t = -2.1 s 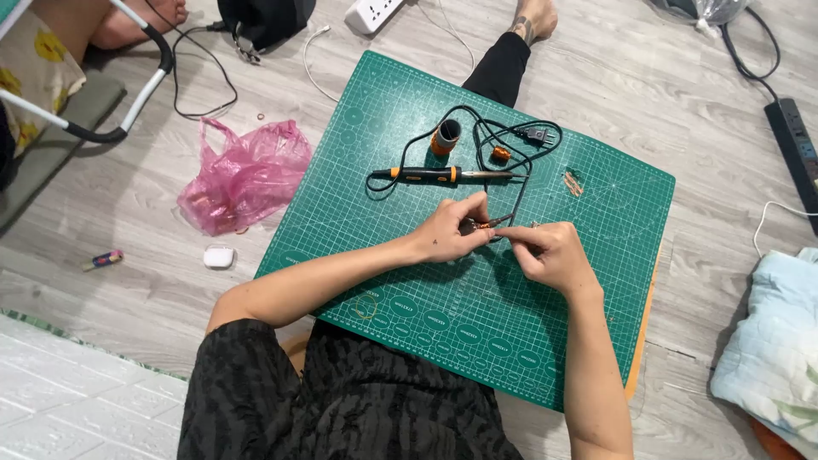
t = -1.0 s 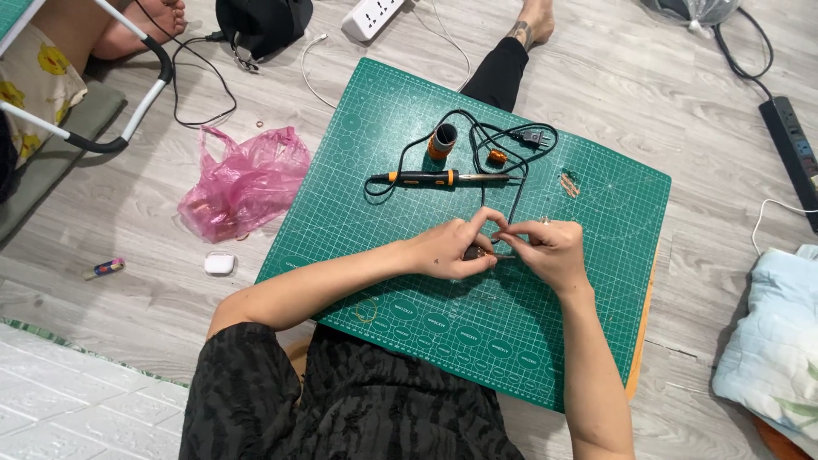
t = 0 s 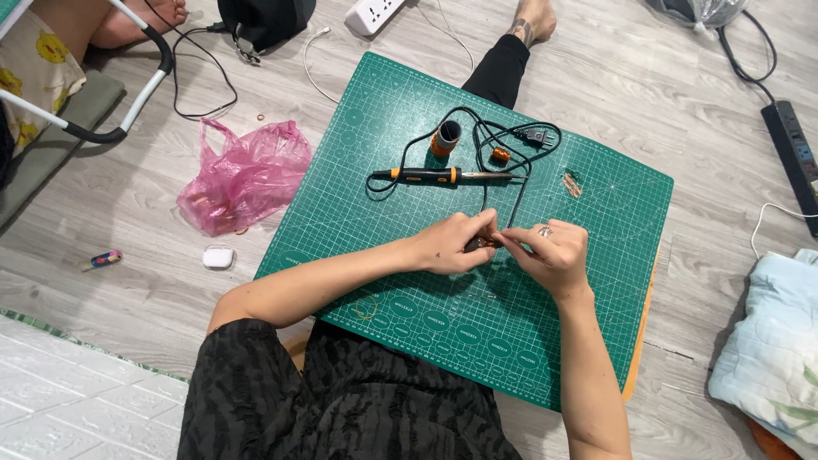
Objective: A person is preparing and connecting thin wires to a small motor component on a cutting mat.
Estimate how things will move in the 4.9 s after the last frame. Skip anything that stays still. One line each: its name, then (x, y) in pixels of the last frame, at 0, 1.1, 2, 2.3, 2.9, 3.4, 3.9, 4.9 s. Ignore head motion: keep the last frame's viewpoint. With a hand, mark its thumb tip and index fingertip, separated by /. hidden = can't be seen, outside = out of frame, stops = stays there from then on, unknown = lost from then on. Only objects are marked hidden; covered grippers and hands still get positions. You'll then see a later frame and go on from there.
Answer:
small black and orange screwdriver: (484, 243) (490, 250) (486, 219) (489, 222) (496, 261) (495, 249) (478, 217) (498, 261)
left hand: (489, 250)/(491, 240) (497, 252)/(496, 248) (484, 220)/(484, 222) (487, 221)/(485, 226) (502, 262)/(501, 248) (497, 252)/(499, 244) (479, 219)/(482, 216) (502, 265)/(505, 246)
right hand: (502, 228)/(505, 232) (510, 230)/(509, 226) (516, 224)/(504, 226) (520, 238)/(497, 234) (513, 232)/(511, 226) (511, 216)/(530, 228) (518, 219)/(510, 220) (510, 232)/(532, 240)

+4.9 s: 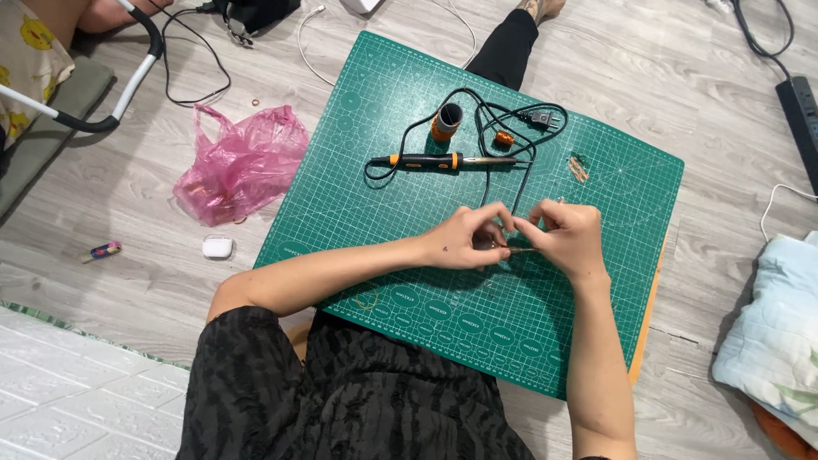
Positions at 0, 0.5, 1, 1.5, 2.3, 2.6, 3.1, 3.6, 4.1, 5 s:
small black and orange screwdriver: (501, 248) (493, 241) (488, 209) (488, 205) (503, 249) (503, 250) (502, 250) (503, 248) (490, 208) (496, 219)
short thin wire: (514, 220) (503, 221) (512, 200) (500, 223) (507, 218) (499, 213) (513, 217) (514, 216) (513, 210) (510, 246)
left hand: (505, 252)/(509, 233) (504, 248)/(504, 238) (492, 210)/(491, 207) (488, 208)/(489, 204) (507, 252)/(507, 254) (509, 255)/(508, 255) (510, 255)/(511, 226) (509, 261)/(505, 247) (495, 212)/(492, 207) (502, 222)/(498, 214)
right hand: (514, 218)/(536, 226) (511, 215)/(554, 238) (531, 205)/(518, 206) (529, 230)/(504, 226) (522, 223)/(501, 218) (519, 219)/(502, 211) (525, 208)/(538, 219) (523, 208)/(543, 224) (528, 208)/(523, 215) (520, 247)/(520, 268)

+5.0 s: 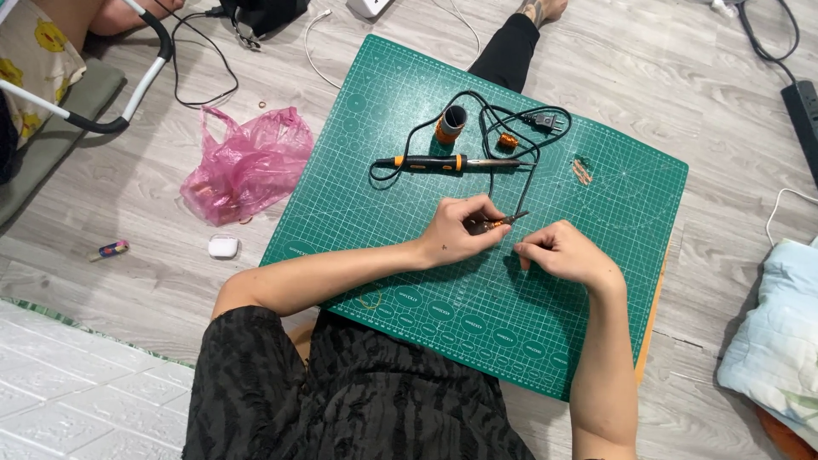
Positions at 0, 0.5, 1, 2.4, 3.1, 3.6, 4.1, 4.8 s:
small black and orange screwdriver: (500, 222) (506, 265) (503, 246) (496, 210) (508, 244) (505, 237) (505, 252) (505, 251)
short thin wire: (514, 249) (514, 244) (508, 229) (511, 218) (511, 233) (514, 231) (512, 238) (513, 238)
left hand: (505, 225)/(502, 217) (514, 273)/(509, 266) (513, 253)/(514, 211) (500, 218)/(499, 204) (510, 245)/(510, 237) (506, 241)/(505, 232) (510, 256)/(509, 251) (508, 257)/(507, 247)
right hand: (523, 250)/(524, 272) (521, 250)/(516, 259) (515, 228)/(524, 223) (520, 223)/(515, 216) (520, 241)/(515, 233) (519, 238)/(515, 231) (516, 242)/(515, 237) (517, 234)/(522, 231)

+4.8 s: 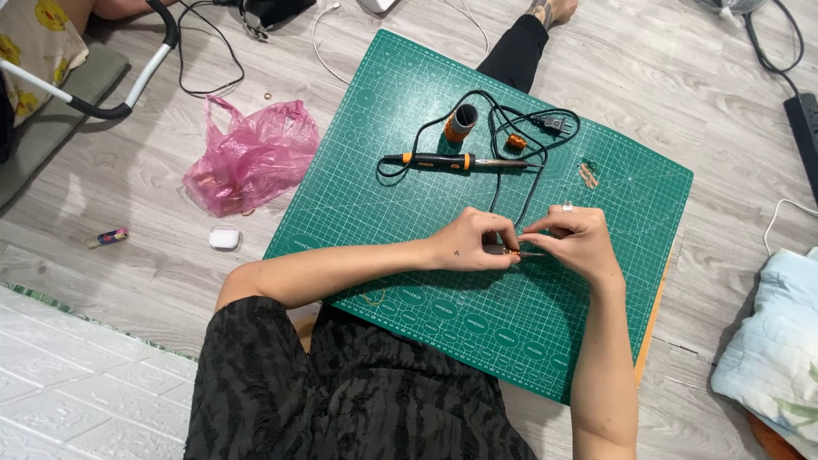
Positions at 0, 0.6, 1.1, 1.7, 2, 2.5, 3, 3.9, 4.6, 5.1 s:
small black and orange screwdriver: (510, 252) (506, 247) (504, 239) (505, 240) (508, 254) (513, 266) (511, 244) (508, 222) (508, 240) (512, 248)
short thin wire: (519, 239) (513, 237) (512, 234) (520, 222) (515, 242) (515, 236) stops
left hand: (513, 257)/(513, 248) (512, 254)/(512, 239) (512, 246)/(507, 242) (509, 242)/(509, 226) (511, 255)/(510, 250) (516, 270)/(511, 266) (515, 250)/(509, 208) (509, 229)/(508, 221) (514, 243)/(514, 236) (515, 251)/(516, 227)
right hand: (522, 235)/(528, 232) (519, 233)/(525, 231) (517, 228)/(527, 230) (526, 222)/(532, 219) (521, 244)/(523, 239) (513, 245)/(516, 239) (518, 224)/(528, 224) (524, 216)/(534, 226) (525, 239)/(515, 229) (521, 222)/(547, 229)

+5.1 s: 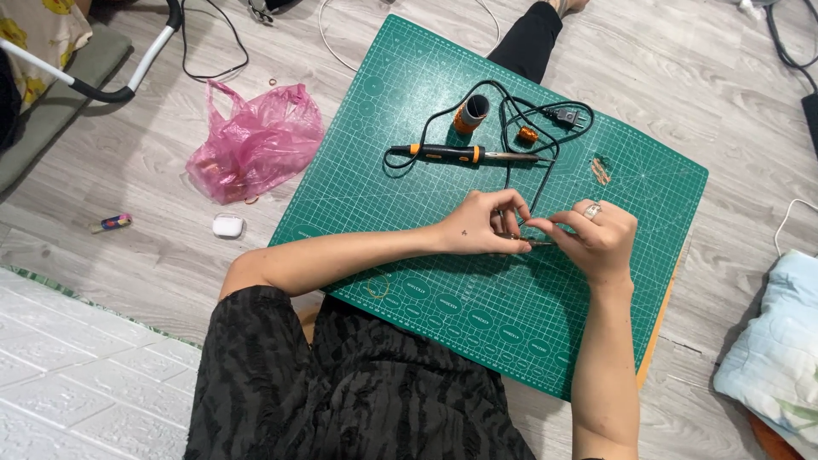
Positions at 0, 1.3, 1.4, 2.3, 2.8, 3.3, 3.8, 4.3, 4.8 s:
small black and orange screwdriver: (521, 240) (511, 205) (511, 206) (523, 253) (522, 242) (521, 238) (519, 210) (525, 224) (522, 219)
short thin wire: (527, 222) (519, 237) (515, 242) (529, 230) (528, 222) (527, 222) (530, 226) (533, 224) hidden
left hand: (524, 244)/(526, 219) (517, 209)/(517, 198) (516, 212)/(515, 197) (526, 260)/(528, 252) (526, 251)/(527, 224) (520, 249)/(520, 234) (519, 214)/(520, 207) (523, 227)/(523, 221) (523, 219)/(520, 214)
right hand: (532, 214)/(559, 222) (533, 242)/(520, 241) (530, 246)/(519, 243) (534, 234)/(532, 229) (532, 217)/(537, 219) (536, 217)/(542, 219) (553, 226)/(537, 229) (546, 235)/(528, 228) (548, 229)/(541, 219)

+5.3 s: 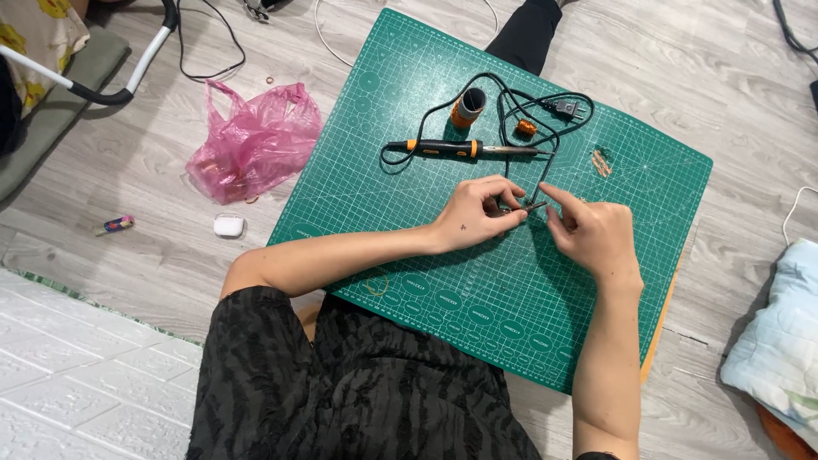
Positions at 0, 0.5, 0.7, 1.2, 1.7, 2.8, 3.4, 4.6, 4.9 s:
small black and orange screwdriver: (519, 210) (520, 211) (519, 210) (520, 212) (517, 217) (512, 221) (509, 224) (511, 213) (508, 206)
left hand: (518, 209)/(516, 206) (519, 213)/(518, 209) (518, 210)/(517, 207) (520, 214)/(519, 210) (514, 217)/(512, 216) (505, 223)/(502, 220) (501, 225)/(501, 222) (505, 213)/(504, 212) (508, 210)/(504, 205)
right hand: (557, 206)/(546, 192) (552, 205)/(551, 200) (551, 211)/(547, 210) (574, 202)/(572, 210) (592, 208)/(589, 215) (543, 217)/(541, 207) (525, 235)/(521, 223) (525, 211)/(525, 207) (527, 210)/(523, 195)

